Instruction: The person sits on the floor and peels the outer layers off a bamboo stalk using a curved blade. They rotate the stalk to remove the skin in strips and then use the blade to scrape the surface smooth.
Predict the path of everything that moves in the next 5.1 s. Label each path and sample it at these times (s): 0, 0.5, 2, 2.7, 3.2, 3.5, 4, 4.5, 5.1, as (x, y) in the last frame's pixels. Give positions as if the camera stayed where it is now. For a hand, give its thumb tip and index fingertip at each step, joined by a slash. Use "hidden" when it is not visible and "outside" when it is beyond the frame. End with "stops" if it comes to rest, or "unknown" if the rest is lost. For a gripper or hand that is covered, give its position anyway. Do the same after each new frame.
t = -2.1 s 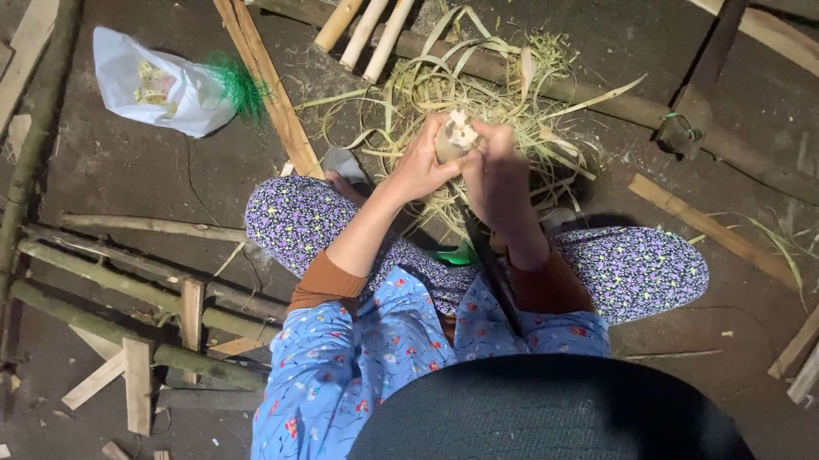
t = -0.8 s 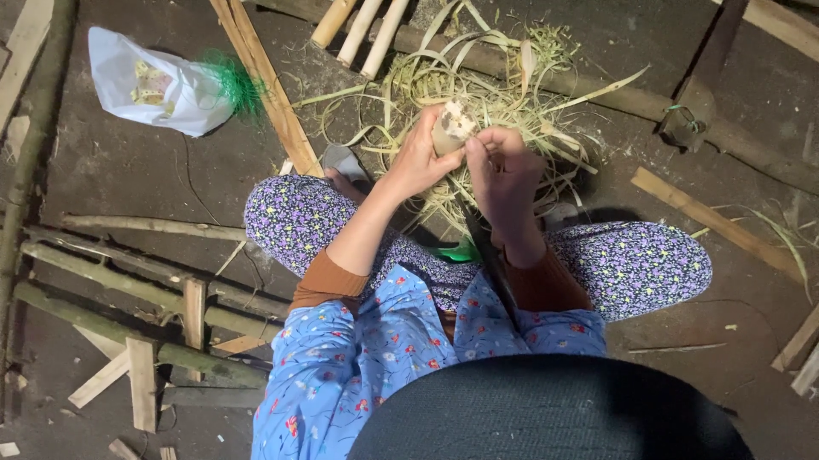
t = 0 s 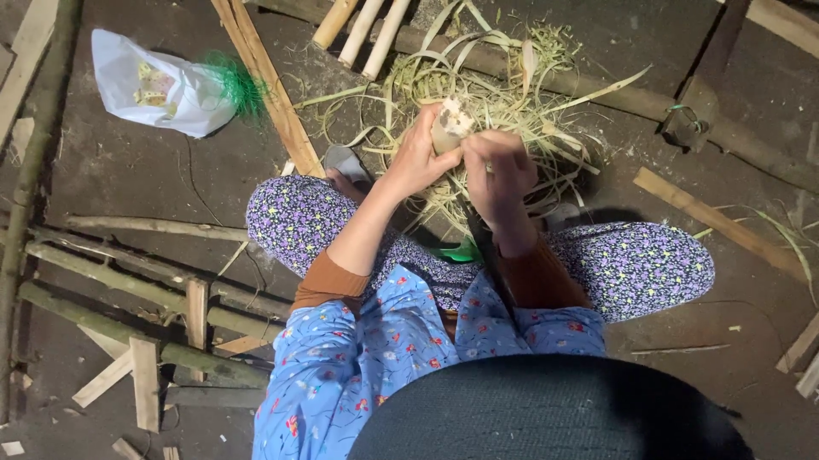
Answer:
pale peeled bamboo stalk: (449, 129) (436, 118) (457, 141) (457, 140) (458, 141) (450, 139) (455, 143) (457, 142) (441, 121)
left hand: (462, 149)/(448, 111) (458, 137)/(437, 95) (466, 164)/(461, 123) (472, 164)/(462, 124) (474, 158)/(461, 120) (459, 163)/(458, 120) (457, 165)/(462, 130) (460, 166)/(461, 128) (446, 148)/(440, 102)
right hand: (466, 135)/(469, 138) (511, 137)/(514, 146) (472, 146)/(485, 129) (478, 150)/(471, 139) (481, 141)/(478, 125) (471, 147)/(461, 136) (483, 145)/(473, 115) (488, 145)/(471, 111) (456, 137)/(462, 130)

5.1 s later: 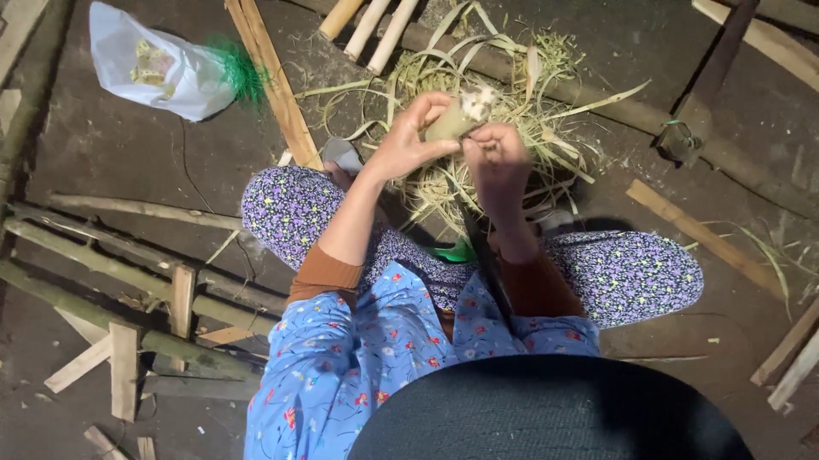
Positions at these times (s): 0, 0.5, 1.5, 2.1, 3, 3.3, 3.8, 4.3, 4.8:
pale peeled bamboo stalk: (456, 120) (461, 118) (461, 120) (460, 119) (452, 117) (423, 96) (328, 83) (434, 108) (483, 127)
left hand: (459, 147)/(456, 101) (458, 144)/(461, 103) (470, 140)/(466, 101) (469, 146)/(458, 104) (465, 147)/(455, 99) (448, 115)/(427, 75) (316, 81)/(319, 60) (309, 89)/(326, 69) (422, 126)/(396, 75)
right hand: (470, 137)/(476, 131) (465, 131)/(474, 133) (472, 131)/(470, 140) (467, 138)/(475, 131) (466, 136)/(488, 138) (582, 154)/(581, 161) (559, 166)/(555, 168) (585, 123)/(552, 107) (576, 159)/(599, 140)

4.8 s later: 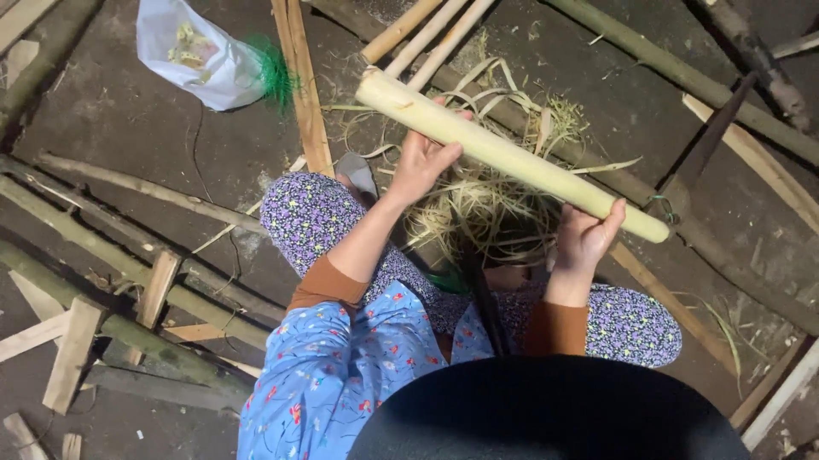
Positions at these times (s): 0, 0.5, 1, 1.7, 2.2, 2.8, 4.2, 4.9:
pale peeled bamboo stalk: (512, 157) (505, 163) (528, 179) (484, 160) (465, 146) (448, 126) (426, 115) (424, 119)
long dark curved blade: (480, 287) (480, 287) (480, 287) (480, 287) (480, 287) (480, 287) (480, 287) (500, 250)
left hand: (461, 145)/(444, 96) (463, 153)/(451, 102) (479, 177)/(455, 197) (445, 148)/(451, 114) (436, 139)/(434, 110) (431, 130)/(420, 99) (435, 127)/(415, 92) (442, 128)/(426, 115)
right hand: (586, 200)/(609, 188) (611, 202)/(598, 197) (631, 213)/(616, 205) (580, 200)/(558, 190) (451, 155)/(438, 162) (605, 192)/(591, 193) (524, 206)/(531, 199) (495, 197)/(488, 200)

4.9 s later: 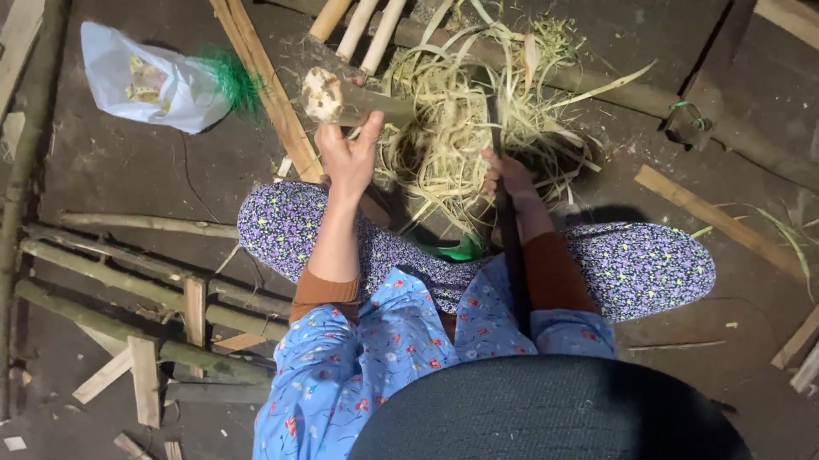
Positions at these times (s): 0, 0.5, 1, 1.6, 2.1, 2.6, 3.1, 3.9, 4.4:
pale peeled bamboo stalk: (362, 105) (389, 103) (406, 122) (414, 124) (422, 127) (427, 128) (429, 128) (421, 107) (445, 112)
long dark curved blade: (505, 211) (505, 218) hidden hidden hidden hidden hidden (461, 272) (461, 272)
left hand: (384, 109)/(364, 99) (429, 118)/(390, 81) (429, 126)/(413, 100) (440, 138)/(418, 102) (445, 140)/(426, 103) (445, 141)/(429, 103) (446, 145)/(431, 103) (433, 130)/(430, 88) (458, 129)/(458, 85)
right hand: (489, 154)/(485, 157) (497, 134)/(502, 126) (415, 133)/(431, 117) (433, 133)/(430, 115) (442, 131)/(440, 113) (448, 133)/(445, 118) (454, 138)/(453, 131) (462, 135)/(464, 114) (462, 123)/(469, 78)

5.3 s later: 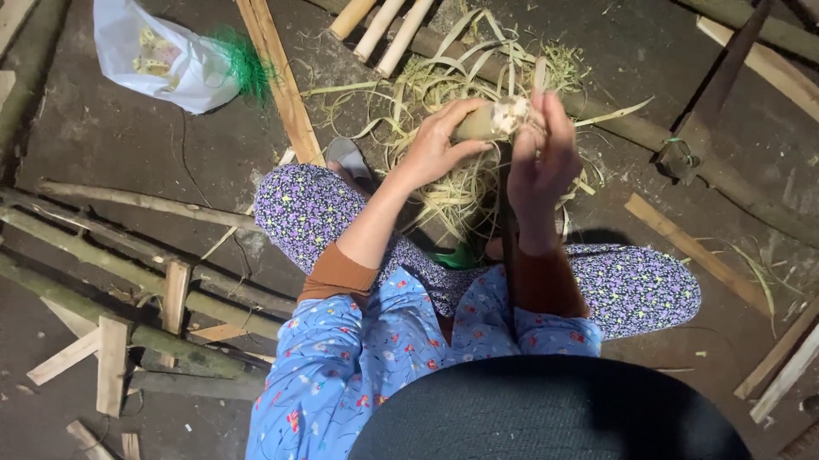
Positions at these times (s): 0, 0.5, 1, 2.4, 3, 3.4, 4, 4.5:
pale peeled bamboo stalk: (481, 123) (483, 121) (465, 106) (486, 116) (478, 114) (483, 118) (477, 112) (493, 118)
left hand: (490, 142)/(490, 103) (490, 144)/(489, 103) (480, 126)/(473, 82) (491, 140)/(485, 102) (488, 138)/(480, 99) (488, 139)/(482, 100) (488, 135)/(479, 97) (495, 137)/(497, 87)
right hand: (529, 129)/(545, 101) (514, 130)/(520, 136) (577, 141)/(566, 145) (506, 131)/(512, 135) (517, 132)/(519, 137) (492, 133)/(497, 141) (570, 162)/(556, 179) (519, 133)/(531, 93)

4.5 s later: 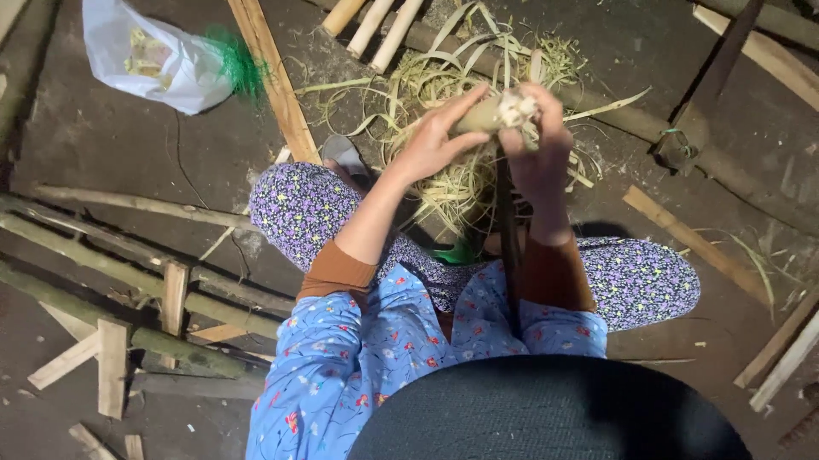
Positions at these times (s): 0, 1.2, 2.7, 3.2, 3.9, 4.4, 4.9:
pale peeled bamboo stalk: (484, 116) (562, 129) (382, 129) (439, 128) (468, 146) (474, 149) (509, 142)
long dark curved blade: (507, 224) (507, 224) (499, 218) hidden hidden hidden (525, 228)
left hand: (488, 135)/(488, 85) (447, 113)/(433, 78) (357, 122)/(338, 87) (468, 137)/(440, 98) (482, 151)/(476, 117) (485, 154)/(483, 117) (520, 152)/(526, 117)
right hand: (509, 130)/(520, 90) (610, 139)/(613, 119) (499, 158)/(491, 161) (470, 161)/(471, 154) (485, 157)/(486, 174) (484, 158)/(505, 154) (542, 154)/(570, 131)

